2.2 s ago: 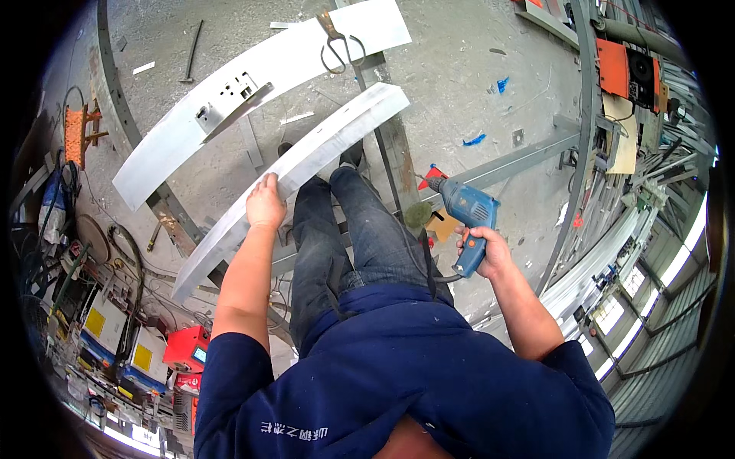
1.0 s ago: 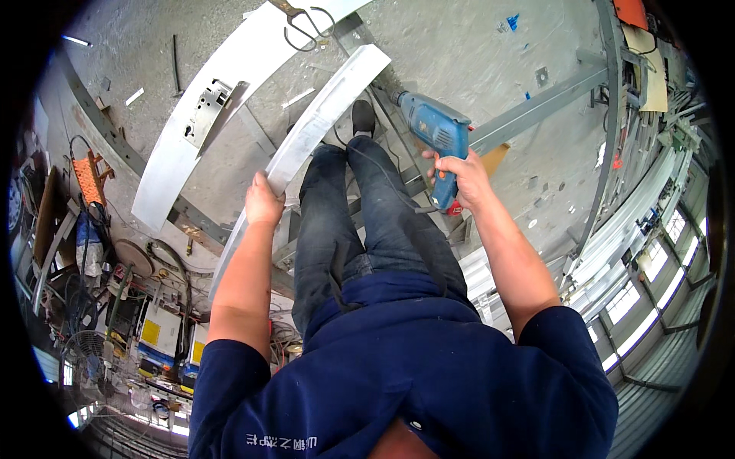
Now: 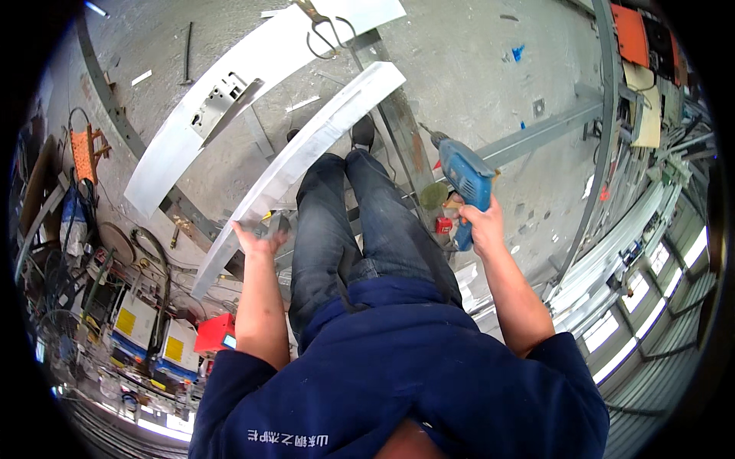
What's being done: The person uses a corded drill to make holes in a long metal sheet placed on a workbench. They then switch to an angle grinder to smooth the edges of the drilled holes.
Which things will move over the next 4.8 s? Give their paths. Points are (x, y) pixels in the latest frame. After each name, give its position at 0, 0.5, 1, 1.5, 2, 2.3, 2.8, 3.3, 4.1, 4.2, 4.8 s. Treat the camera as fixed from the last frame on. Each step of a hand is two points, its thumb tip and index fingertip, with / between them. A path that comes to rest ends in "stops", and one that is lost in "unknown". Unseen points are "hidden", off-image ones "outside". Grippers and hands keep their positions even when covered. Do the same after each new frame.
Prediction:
blue corded drill: (466, 174) (479, 170) (480, 175) (455, 156) (386, 126) (382, 126) (345, 171) (354, 164) (344, 165) (345, 165) (327, 155)
long metal sheet with round holes: (287, 166) (274, 167) (279, 167) (259, 176) stops
drill bit: (425, 127) (428, 130) (422, 136) (380, 119) (305, 128) (304, 126) (282, 149) (283, 152) (278, 156) (279, 156) (270, 159)
left hand: (229, 218)/(254, 212) (233, 208)/(239, 204) (245, 202)/(253, 192) (279, 224)/(282, 233) (330, 347)/(324, 351) (242, 318)/(250, 315) (310, 142)/(346, 144) (326, 143)/(346, 143) (318, 146)/(340, 146) (318, 147)/(341, 147) (297, 138)/(322, 136)
right hand: (461, 207)/(466, 192) (479, 205)/(480, 187) (482, 214)/(483, 194) (471, 208)/(471, 185) (426, 169)/(407, 133) (426, 161)/(403, 117) (392, 193)/(354, 142) (394, 181)/(348, 137) (382, 184)/(338, 139) (382, 184)/(338, 139) (357, 168)/(316, 128)

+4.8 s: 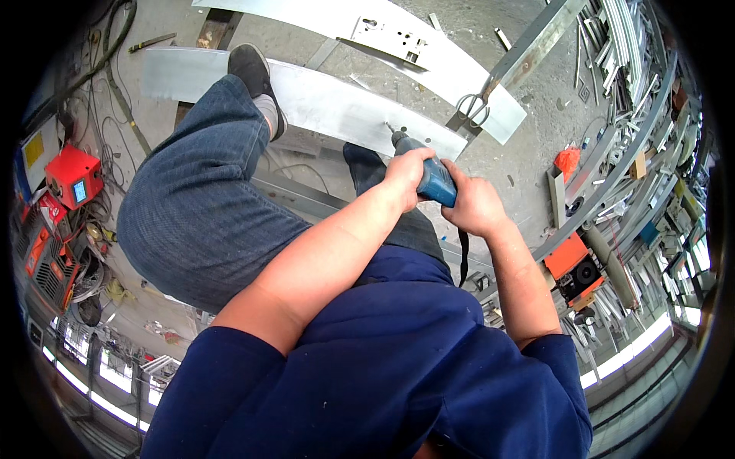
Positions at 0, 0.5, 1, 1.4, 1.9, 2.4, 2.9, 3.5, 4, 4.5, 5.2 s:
blue corded drill: (432, 178) (432, 172) (402, 187) (399, 195) (394, 198) (416, 185) (415, 179) (410, 172) (415, 170) (417, 168) (427, 165)
left hand: (432, 150)/(429, 159) (430, 142)/(430, 152) (413, 157)/(414, 168) (411, 166)/(410, 173) (408, 171)/(405, 179) (424, 155)/(422, 165) (423, 147)/(421, 160) (414, 142)/(418, 155) (418, 139)/(422, 151) (407, 137)/(423, 147) (423, 133)/(428, 145)
right hand: (449, 209)/(448, 161) (452, 201)/(447, 156) (417, 226)/(426, 175) (407, 232)/(423, 183) (402, 236)/(418, 187) (429, 222)/(437, 173) (432, 213)/(436, 166) (432, 206)/(432, 157) (441, 201)/(434, 155) (458, 179)/(422, 146) (449, 195)/(443, 152)

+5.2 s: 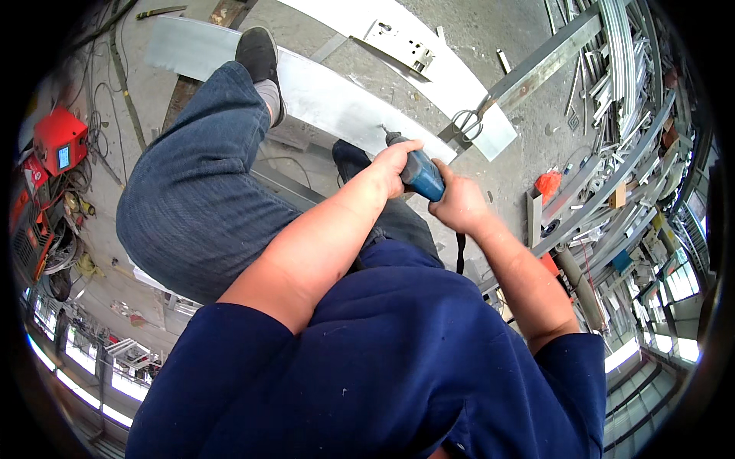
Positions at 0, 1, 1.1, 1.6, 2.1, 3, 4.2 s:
blue corded drill: (419, 172) (432, 162) (407, 172) (412, 175) (419, 175) (423, 179) (436, 193)
drill bit: (384, 129) (390, 123) (388, 125) (389, 125) (387, 125) (387, 126) (404, 133)
left hand: (420, 141)/(421, 153) (429, 127)/(430, 144) (415, 137)/(414, 153) (411, 146)/(414, 155) (422, 144)/(419, 153) (424, 147)/(421, 155) (439, 164)/(436, 171)
right hand: (438, 203)/(436, 161) (453, 192)/(449, 149) (423, 211)/(432, 169) (435, 208)/(431, 164) (434, 209)/(438, 166) (429, 217)/(440, 168) (447, 228)/(457, 187)

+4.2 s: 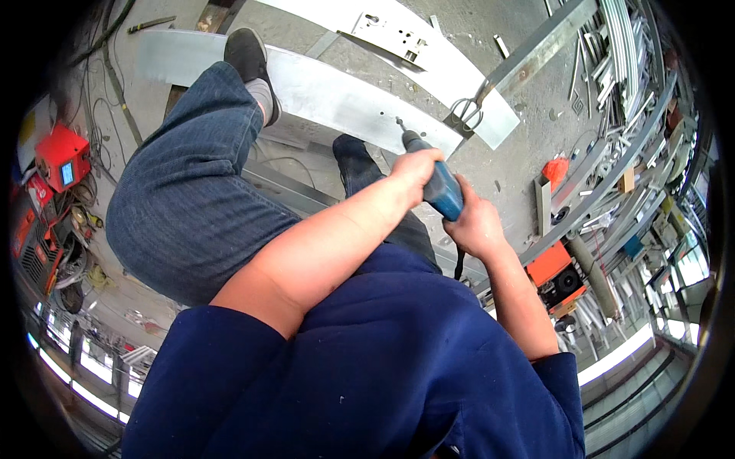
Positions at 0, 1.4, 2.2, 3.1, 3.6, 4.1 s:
blue corded drill: (439, 185) (462, 218) (464, 213) (463, 213) (461, 213) (472, 200)
drill bit: (401, 124) (460, 165) (454, 158) (452, 156) (449, 155) (456, 152)
left hand: (440, 154)/(438, 161) (472, 194)/(464, 198) (473, 188)/(465, 194) (471, 187)/(465, 192) (472, 188)/(464, 193) (477, 173)/(472, 181)
right hand: (451, 221)/(459, 177) (468, 250)/(481, 216) (470, 243)/(480, 210) (468, 241)/(479, 208) unknown

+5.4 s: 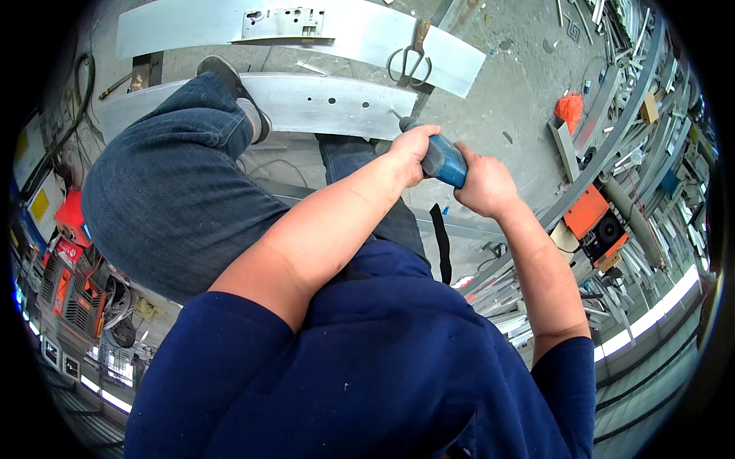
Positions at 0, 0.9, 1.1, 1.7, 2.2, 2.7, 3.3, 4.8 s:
blue corded drill: (443, 160) (457, 142) (459, 142) (457, 137) (459, 137) (449, 137) (451, 208) (245, 266)
drill bit: (396, 115) (394, 114) (394, 113) (394, 114) (394, 114) (390, 113) (450, 107) outside
left hand: (437, 126)/(436, 137) (444, 109)/(446, 122) (445, 109)/(447, 120) (444, 107)/(445, 117) (443, 106)/(446, 117) (434, 107)/(437, 117) (469, 183)/(458, 181) (246, 320)/(271, 237)
right hand: (466, 188)/(458, 150) (481, 167)/(467, 130) (481, 167)/(467, 128) (481, 164)/(465, 125) (483, 164)/(464, 124) (474, 156)/(455, 123) (439, 261)/(477, 198) (249, 300)/(271, 210)

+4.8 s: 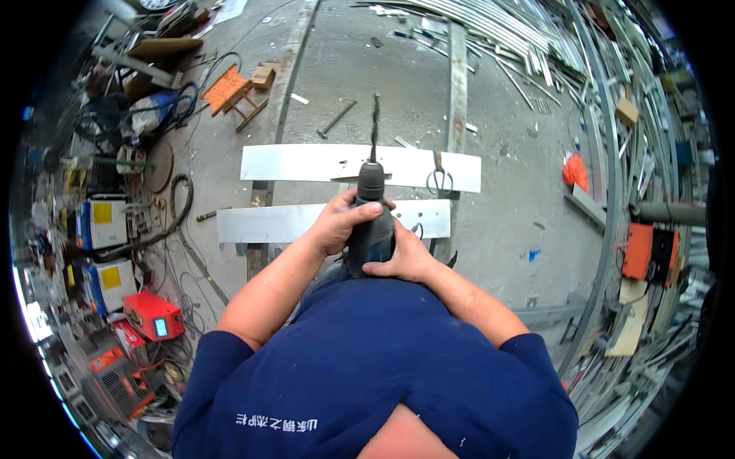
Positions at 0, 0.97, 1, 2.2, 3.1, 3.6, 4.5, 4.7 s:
blue corded drill: (371, 229) (303, 270) (302, 271) (324, 275) (321, 280) (322, 271) (318, 281) (322, 295)
drill bit: (376, 124) (237, 221) (235, 219) hidden hidden hidden hidden (235, 249)
left hand: (380, 208)/(386, 203) (280, 240)/(287, 240) (278, 239)/(285, 239) (314, 251)/(311, 246) (309, 254)/(309, 252) (317, 256)/(317, 253) (313, 268)/(313, 264) (312, 283)/(309, 279)
right hand: (366, 270)/(379, 223) (328, 283)/(317, 252) (326, 282)/(314, 251) (289, 262)/(287, 258) (286, 263)/(285, 259) (296, 263)/(292, 256) (277, 270)/(285, 267) (242, 256)/(252, 259)

